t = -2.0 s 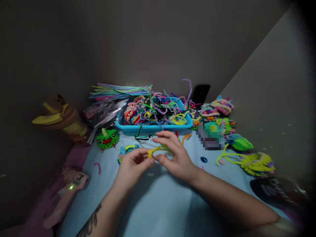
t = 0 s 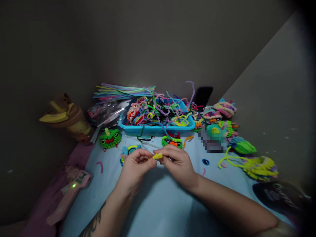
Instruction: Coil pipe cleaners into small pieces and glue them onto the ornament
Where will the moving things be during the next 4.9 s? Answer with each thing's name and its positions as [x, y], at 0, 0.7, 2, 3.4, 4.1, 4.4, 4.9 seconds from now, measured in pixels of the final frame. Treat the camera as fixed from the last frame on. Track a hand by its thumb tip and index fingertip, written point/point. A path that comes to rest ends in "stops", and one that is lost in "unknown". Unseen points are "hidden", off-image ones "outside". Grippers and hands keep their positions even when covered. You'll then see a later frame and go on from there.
yellow pipe cleaner: [157, 156] [157, 156] [159, 154] [157, 152] [160, 158] [158, 164] [155, 154]
left hand: [159, 161]/[151, 157] [158, 162]/[155, 167] [159, 160]/[154, 166] [160, 159]/[157, 164] [153, 159]/[154, 150] [155, 163]/[157, 161] [154, 158]/[155, 163]
right hand: [157, 157]/[152, 156] [156, 157]/[156, 159] [158, 151]/[159, 155] [157, 155]/[160, 165] [159, 157]/[164, 159] [157, 163]/[160, 166] [155, 156]/[156, 157]

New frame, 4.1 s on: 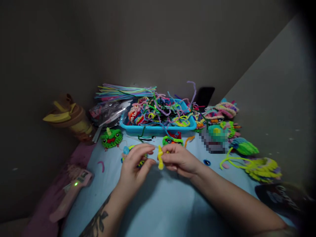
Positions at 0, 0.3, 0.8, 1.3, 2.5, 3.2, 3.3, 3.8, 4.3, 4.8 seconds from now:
left hand: [154, 159]/[155, 150] [156, 163]/[158, 161] [155, 157]/[155, 163] [162, 161]/[159, 168] [159, 161]/[156, 173] [155, 157]/[158, 163] [156, 157]/[158, 166] [158, 157]/[160, 164] [158, 159]/[159, 170] [162, 160]/[158, 172]
right hand: [159, 157]/[164, 159] [158, 163]/[160, 165] [156, 156]/[157, 156] [159, 155]/[158, 159] [160, 159]/[161, 159] [159, 154]/[158, 155] [161, 153]/[158, 153] [160, 153]/[159, 157] [160, 156]/[161, 161] [161, 157]/[160, 162]

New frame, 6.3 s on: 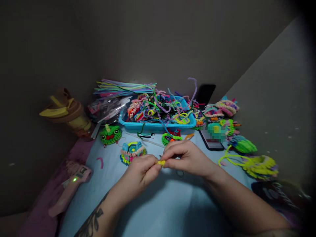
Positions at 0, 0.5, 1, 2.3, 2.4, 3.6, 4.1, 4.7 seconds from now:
yellow pipe cleaner: [161, 163] [156, 155] [156, 156] [152, 155] [151, 155] [156, 158] [145, 145] [156, 152]
orange pipe cleaner: [188, 137] [188, 137] [188, 137] [188, 137] [188, 137] [188, 137] [184, 142] [184, 140]
left hand: [160, 165]/[153, 177] [155, 159]/[156, 152] [153, 158]/[157, 157] [155, 157]/[155, 151] [154, 156]/[155, 154] [160, 161]/[158, 165] [150, 149]/[146, 145] [160, 159]/[151, 156]
right hand: [162, 165]/[161, 166] [162, 153]/[160, 154] [165, 156]/[160, 156] [157, 154]/[157, 160] [156, 157]/[156, 163] [171, 147]/[169, 144] [169, 159]/[168, 155] [168, 159]/[168, 160]

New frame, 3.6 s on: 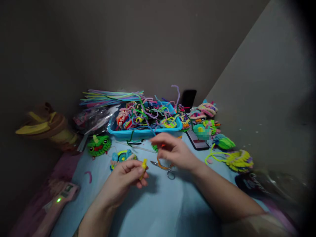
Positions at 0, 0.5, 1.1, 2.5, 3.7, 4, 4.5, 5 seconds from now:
yellow pipe cleaner: [144, 165] [133, 153] [144, 160] [155, 164] [158, 170] [159, 168] [161, 167] [154, 161]
orange pipe cleaner: [162, 165] [173, 147] [172, 145] [172, 148] [168, 153] [170, 154] stops
left hand: [147, 168]/[146, 172] [137, 157]/[135, 153] [148, 166]/[140, 164] [156, 173]/[157, 168] [157, 173]/[151, 169] [151, 171]/[153, 170] [155, 174]/[154, 171] [152, 168]/[147, 166]
right hand: [157, 153]/[155, 150] [160, 165]/[158, 160] [159, 165]/[159, 166] [164, 173]/[156, 175] [156, 176]/[157, 175] [155, 174]/[156, 171] [157, 173]/[158, 172] [161, 172]/[157, 165]

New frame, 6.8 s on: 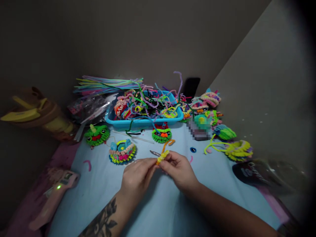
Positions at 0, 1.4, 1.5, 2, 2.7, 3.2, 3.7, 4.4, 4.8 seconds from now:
left hand: [155, 167]/[159, 163] [157, 165]/[159, 160] [157, 166]/[159, 161] [155, 164]/[158, 163] [160, 167]/[157, 168] [164, 162]/[160, 169] [162, 162]/[159, 171] [163, 162]/[159, 164] [164, 162]/[161, 169]
right hand: [158, 162]/[163, 165] [160, 160]/[160, 159] [161, 160]/[161, 159] [160, 161]/[161, 161] [161, 167]/[157, 161] [160, 161]/[160, 161] [159, 165]/[161, 166] stops

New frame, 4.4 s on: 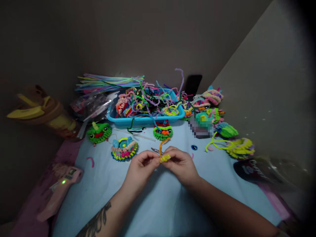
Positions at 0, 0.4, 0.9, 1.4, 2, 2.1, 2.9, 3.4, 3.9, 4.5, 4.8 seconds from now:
yellow pipe cleaner: [165, 158] [164, 157] [164, 153] [162, 153] [166, 157] [166, 154] [163, 153] [164, 156] [163, 156] [157, 150] [162, 154]
orange pipe cleaner: [161, 145] [161, 146] [162, 147] [170, 148] [163, 164] [162, 161] [161, 158] [161, 163] [161, 162] [162, 154] [161, 158]
left hand: [164, 159]/[160, 160] [165, 158]/[162, 165] [165, 158]/[161, 163] [161, 156]/[158, 166] [165, 163]/[162, 171] [164, 158]/[163, 167] [163, 156]/[161, 166] [163, 161]/[162, 170] [163, 159]/[162, 168] [160, 155]/[157, 157] [162, 157]/[161, 165]
right hand: [161, 161]/[162, 162] [161, 162]/[162, 163] [162, 159]/[163, 158] [163, 157]/[164, 159] [164, 161]/[164, 158] [163, 159]/[164, 156] [162, 156]/[166, 158] [164, 159]/[159, 156] [164, 160]/[161, 158] [161, 158]/[164, 159] [164, 158]/[167, 161]

